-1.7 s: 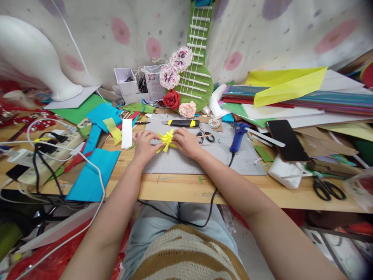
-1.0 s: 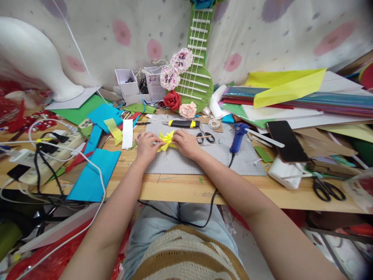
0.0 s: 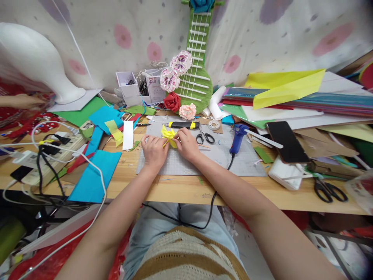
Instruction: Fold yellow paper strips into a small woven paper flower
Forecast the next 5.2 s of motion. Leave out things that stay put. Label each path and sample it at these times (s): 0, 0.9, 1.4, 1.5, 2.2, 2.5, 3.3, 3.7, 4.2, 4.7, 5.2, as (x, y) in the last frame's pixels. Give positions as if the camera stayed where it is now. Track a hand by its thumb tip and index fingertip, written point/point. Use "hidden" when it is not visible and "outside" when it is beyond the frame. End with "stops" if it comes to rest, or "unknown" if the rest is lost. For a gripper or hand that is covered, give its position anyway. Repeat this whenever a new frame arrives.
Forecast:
wooden toothpick: (166, 145) (164, 143) (169, 142) (170, 142) (177, 140) (174, 140) (166, 146) (168, 145) (166, 147) (165, 147) hidden
left hand: (169, 142)/(168, 141) (167, 141)/(166, 143) (167, 142)/(166, 146) (166, 142)/(165, 145) (158, 140)/(158, 139) (152, 142)/(151, 134) (159, 154)/(167, 143) (163, 152)/(166, 148) stops
right hand: (175, 138)/(174, 140) (173, 139)/(172, 141) (172, 141)/(172, 142) (172, 141)/(171, 142) (181, 141)/(181, 142) (178, 142)/(179, 143) (175, 151)/(171, 147) (177, 149)/(175, 148) (170, 147)/(171, 148) stops

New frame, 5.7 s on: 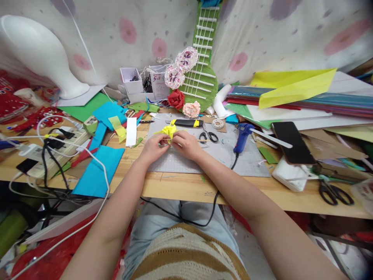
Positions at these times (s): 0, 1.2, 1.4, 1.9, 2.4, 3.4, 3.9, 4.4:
left hand: (169, 145)/(170, 139) (167, 139)/(165, 131) (167, 139)/(164, 130) (165, 141)/(164, 131) (166, 140)/(165, 131) (168, 139)/(170, 135) (171, 140)/(172, 139) (169, 139)/(170, 138)

